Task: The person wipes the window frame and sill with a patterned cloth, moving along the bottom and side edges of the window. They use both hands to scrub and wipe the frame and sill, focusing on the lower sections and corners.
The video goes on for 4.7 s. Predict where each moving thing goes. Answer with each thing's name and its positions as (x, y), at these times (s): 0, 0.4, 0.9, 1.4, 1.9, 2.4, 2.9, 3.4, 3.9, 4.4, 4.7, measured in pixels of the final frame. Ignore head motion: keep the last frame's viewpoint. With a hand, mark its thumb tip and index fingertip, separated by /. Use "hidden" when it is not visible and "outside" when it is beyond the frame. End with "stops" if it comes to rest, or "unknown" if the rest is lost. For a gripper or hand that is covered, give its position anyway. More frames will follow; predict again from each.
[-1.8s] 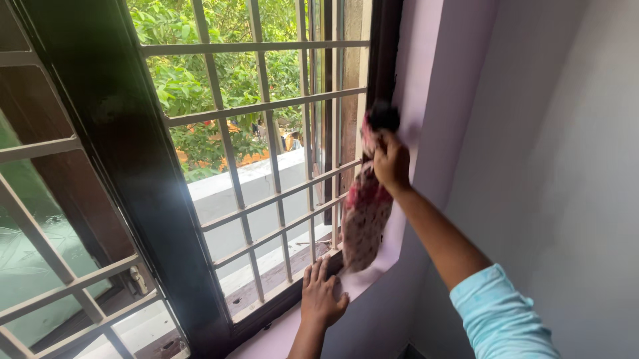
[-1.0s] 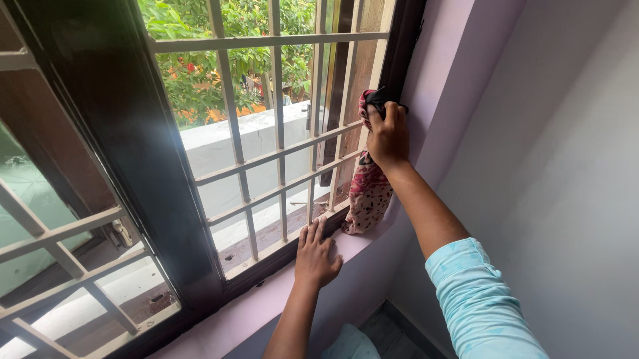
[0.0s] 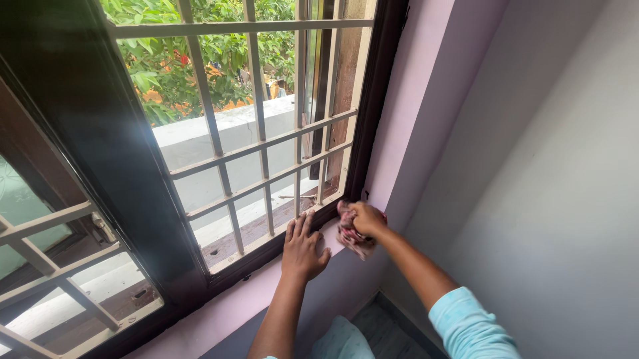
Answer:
pink and black patterned cloth: (351, 232) (389, 182) (387, 224) (378, 228) (350, 256) (350, 240) (347, 248) (340, 247) (326, 261) (330, 255) (332, 250)
left hand: (329, 250)/(320, 238) (328, 250)/(319, 238) (332, 255)/(321, 242) (287, 258)/(283, 227) (285, 257)/(263, 224) stops
right hand: (356, 215)/(346, 210) (369, 163)/(370, 151) (358, 213)/(358, 207) (354, 206)/(352, 199) (334, 216)/(326, 216) (330, 217)/(315, 186) (326, 218)/(326, 189) (335, 210)/(329, 200) (321, 232)/(311, 213) (309, 228)/(297, 202) (307, 231)/(295, 203)

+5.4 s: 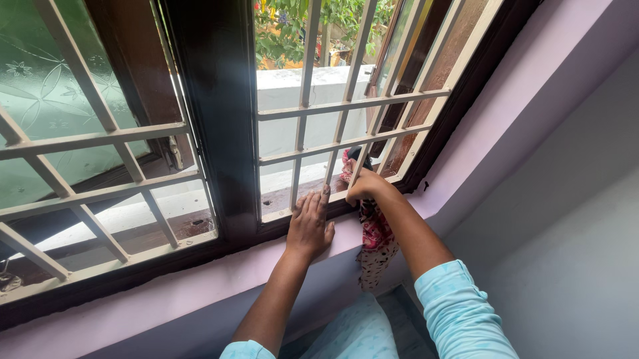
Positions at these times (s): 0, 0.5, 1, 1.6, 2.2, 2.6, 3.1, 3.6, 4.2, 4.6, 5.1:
pink and black patterned cloth: (373, 225) (373, 223) (373, 224) (360, 222) (343, 235) (337, 231) (338, 228) (344, 224) (341, 229) (339, 227) (338, 223)
left hand: (331, 225)/(324, 186) (332, 223)/(323, 186) (330, 223)/(324, 185) (330, 219)/(323, 185) (321, 220)/(316, 188) (308, 198)/(285, 181) (297, 199)/(290, 178) (317, 212)/(327, 189) (313, 185)/(310, 176) (312, 187)/(301, 182) (313, 184)/(307, 182)
right hand: (351, 201)/(354, 160) (349, 196)/(350, 162) (353, 195)/(352, 168) (340, 219)/(347, 204) (318, 211)/(321, 165) (323, 201)/(337, 174) (343, 189)/(343, 177) (363, 192)/(357, 192) (360, 196)/(355, 196) stops

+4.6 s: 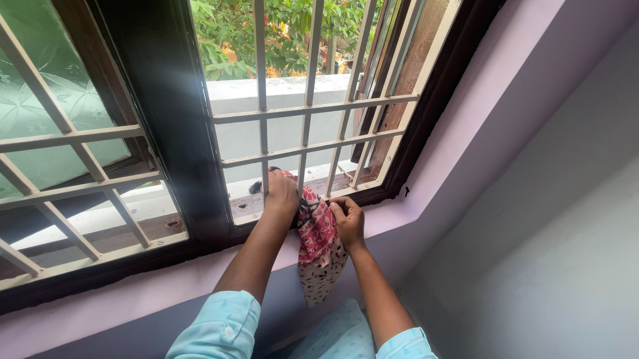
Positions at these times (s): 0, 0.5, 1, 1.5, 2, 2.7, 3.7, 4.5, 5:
left hand: (293, 192)/(284, 188) (294, 190)/(290, 188) (280, 215)/(287, 203) (256, 171)/(257, 165) (259, 166)/(261, 190) (266, 172)/(260, 186) (276, 217)/(263, 197) stops
right hand: (334, 203)/(331, 203) (333, 202)/(331, 204) (334, 201)/(331, 202) (333, 203)/(333, 204) (333, 204)/(332, 205) (333, 204)/(332, 205) (327, 207)/(325, 195) (288, 209)/(287, 184) (292, 205)/(287, 189)

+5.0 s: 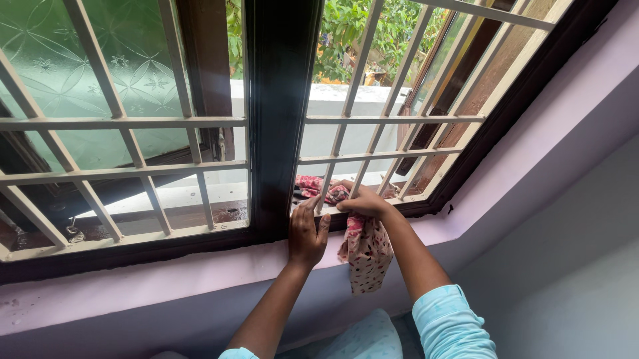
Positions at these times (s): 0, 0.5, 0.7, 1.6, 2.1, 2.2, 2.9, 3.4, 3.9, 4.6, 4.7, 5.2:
pink and black patterned cloth: (359, 229) (347, 231) (346, 238) (341, 232) (337, 251) (333, 261) (306, 263) (313, 263) (315, 250) (311, 244) (301, 243) (222, 269)
left hand: (329, 214)/(319, 195) (325, 214)/(320, 196) (324, 213)/(318, 195) (317, 216)/(313, 196) (307, 217)/(315, 211) (300, 221)/(310, 213) (304, 219)/(298, 209) (305, 231)/(293, 218) (310, 232)/(296, 215) (340, 260)/(337, 245) (323, 258)/(326, 240) (218, 281)/(224, 257)
right hand: (340, 206)/(334, 191) (353, 207)/(361, 191) (350, 234)/(354, 217) (322, 207)/(324, 195) (345, 271)/(336, 251) (344, 263)/(339, 239) (294, 200)/(291, 180) (295, 196)/(291, 179) (303, 247)/(301, 225) (385, 236)/(380, 234) stops

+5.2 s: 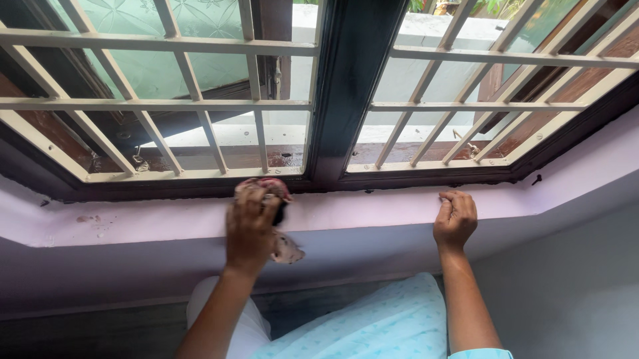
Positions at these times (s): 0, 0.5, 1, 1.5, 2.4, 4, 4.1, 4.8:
pink and black patterned cloth: (272, 209) (196, 213) (314, 202) (231, 207) (190, 209) (235, 213) (314, 231) (201, 105)
left hand: (266, 221)/(273, 198) (193, 213)/(164, 186) (339, 216)/(333, 191) (235, 214)/(235, 197) (199, 208)/(191, 196) (250, 213)/(254, 198) (308, 218)/(314, 207) outside
right hand: (450, 200)/(443, 196) (443, 204)/(436, 198) (443, 204)/(437, 198) (441, 205)/(433, 200) (435, 205)/(428, 200) (436, 205)/(431, 199) (439, 206)/(434, 199) (440, 210)/(437, 201)

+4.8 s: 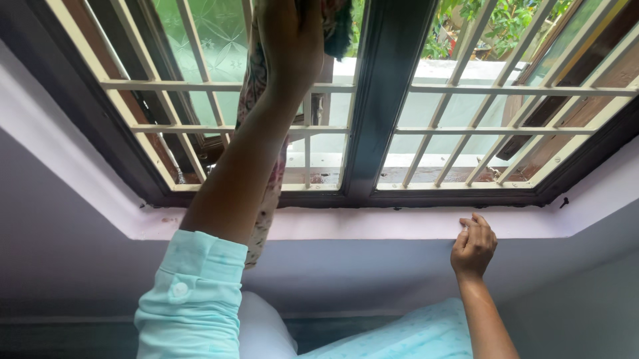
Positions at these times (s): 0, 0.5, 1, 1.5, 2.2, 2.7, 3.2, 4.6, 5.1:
pink and black patterned cloth: (272, 130) (264, 123) (269, 126) (297, 136) (299, 158) (292, 155) (294, 145) (301, 161) (302, 176)
left hand: outside (298, 65)/(292, 37) (298, 82)/(300, 68) (310, 9)/outside (326, 69)/(298, 37) (309, 64)/(285, 12) (305, 50)/(285, 9) (296, 118)/(296, 110) (305, 137)/(301, 127)
right hand: (466, 231)/(462, 223) (465, 230)/(460, 224) (467, 227)/(462, 221) (467, 228)/(464, 222) (378, 170)/(383, 153) (323, 73)/(313, 56) outside (323, 118)/(314, 103) (318, 142)/(314, 129)

